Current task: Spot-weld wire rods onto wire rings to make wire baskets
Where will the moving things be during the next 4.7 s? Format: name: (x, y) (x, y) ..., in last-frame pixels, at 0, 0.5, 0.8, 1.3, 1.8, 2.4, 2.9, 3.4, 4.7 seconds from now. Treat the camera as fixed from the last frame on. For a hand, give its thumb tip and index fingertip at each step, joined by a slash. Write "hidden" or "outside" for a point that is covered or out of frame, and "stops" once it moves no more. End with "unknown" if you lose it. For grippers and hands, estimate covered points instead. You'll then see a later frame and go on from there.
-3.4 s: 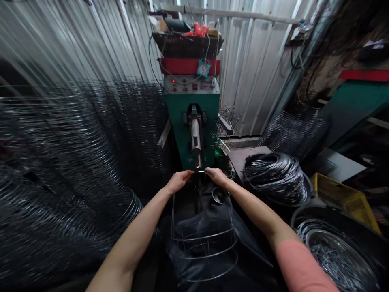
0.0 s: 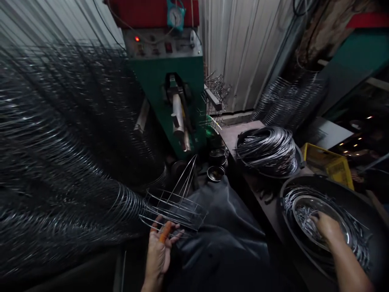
round wire basket with arched handle: (175, 207) (171, 201) (171, 195) (173, 193) (175, 193) (180, 204) (179, 197) (176, 188) (170, 179)
short wire piece: hidden (210, 176) (197, 168) (194, 165) (191, 164) (194, 171) (193, 166) (191, 158) hidden
left hand: (169, 226)/(162, 217) (170, 213)/(162, 207) (171, 211)/(163, 205) (171, 204)/(166, 199) (169, 203)/(166, 198) (192, 181)/(185, 174) (192, 175)/(187, 171) (188, 165)/(184, 163) (181, 155)/(177, 154)

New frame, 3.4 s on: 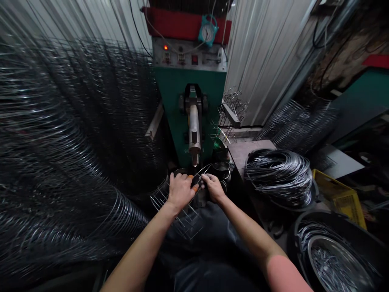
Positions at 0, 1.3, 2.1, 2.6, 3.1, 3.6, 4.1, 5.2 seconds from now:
round wire basket with arched handle: (181, 211) (176, 198) (191, 243) (168, 275) (169, 251) (189, 233) (193, 227) (188, 234)
left hand: (198, 184)/(193, 180) (192, 171)/(186, 169) (178, 202)/(179, 193) (168, 211)/(175, 203) (174, 240)/(180, 222) (197, 217)/(198, 212) (194, 202)/(193, 199) (190, 209)/(190, 206)
right hand: (202, 174)/(201, 179) (195, 201)/(194, 203) (247, 216)/(241, 213) (244, 291)/(229, 276) (192, 230)/(187, 222) (248, 212)/(243, 203) (317, 259)/(318, 262) (202, 203)/(203, 206)

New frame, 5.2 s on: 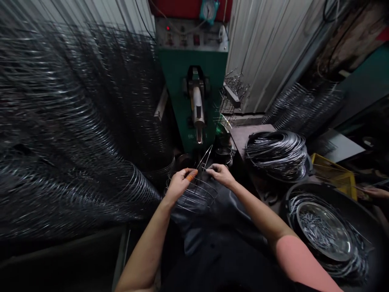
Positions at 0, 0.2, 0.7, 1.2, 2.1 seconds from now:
round wire basket with arched handle: (196, 191) (194, 191) (192, 184) (187, 172) (181, 164)
short wire piece: (205, 170) (205, 170) (207, 159) (206, 151) hidden
left hand: (197, 171)/(196, 172) (202, 177)/(193, 169) (204, 166)/(199, 161) (204, 156)/(199, 152) (199, 148)/(195, 147)
right hand: (206, 170)/(207, 173) (205, 170)/(206, 174) (208, 158)/(207, 162) (208, 150)/(206, 154) (199, 172)/(196, 169)

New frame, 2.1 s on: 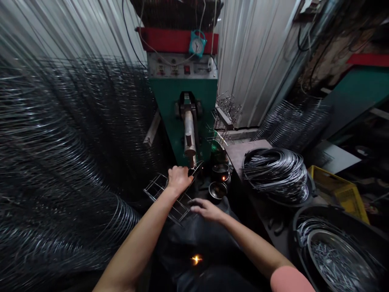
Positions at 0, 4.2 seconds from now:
round wire basket with arched handle: (171, 197) (203, 217)
left hand: (192, 175)/(187, 174) (192, 207)/(192, 200)
right hand: (191, 206)/(188, 201) (235, 237)/(224, 239)

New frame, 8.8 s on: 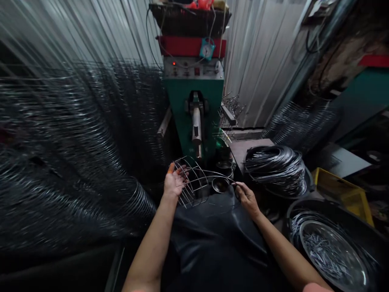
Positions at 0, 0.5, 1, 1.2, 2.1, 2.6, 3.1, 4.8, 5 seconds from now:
round wire basket: (191, 182) (193, 187) (181, 192) (180, 193) (190, 172) (191, 171) (190, 170) (187, 172) (187, 171)
arched wire handle: (218, 180) (208, 202) (214, 178) (211, 169) (209, 160) (209, 159) (208, 158) (215, 162) (215, 160)
left hand: (173, 165)/(184, 167) (194, 177)/(191, 172) (187, 185)/(184, 182) (188, 188)/(185, 187) (191, 165)/(188, 165) (191, 162)/(188, 163) (191, 160)/(188, 161) (186, 164)/(182, 165) (186, 163)/(182, 163)
right hand: (237, 186)/(230, 185) (210, 195)/(211, 198) (225, 173)/(224, 173) (224, 166)/(223, 166) (218, 160)/(217, 161) (216, 158)/(215, 159) (215, 156)/(215, 158) (229, 164)/(227, 163) (227, 171)/(225, 170)

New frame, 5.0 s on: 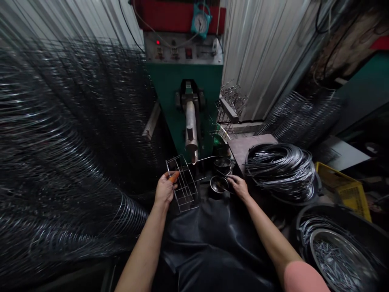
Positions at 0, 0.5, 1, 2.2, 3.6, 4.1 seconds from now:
round wire basket: (182, 183) (187, 179) (186, 175) (188, 174) (186, 238) (179, 245)
arched wire handle: (215, 164) (205, 166) (204, 163) (204, 160) (217, 190) (224, 200)
left hand: (180, 173)/(176, 173) (185, 170)/(181, 170) (185, 165)/(182, 166) (185, 161)/(181, 162) (166, 209)/(171, 207) (152, 213)/(167, 207)
right hand: (229, 177)/(227, 175) (207, 169)/(207, 168) (207, 164)/(206, 163) (205, 160)/(205, 160) (233, 193)/(233, 194) (247, 223)/(240, 223)

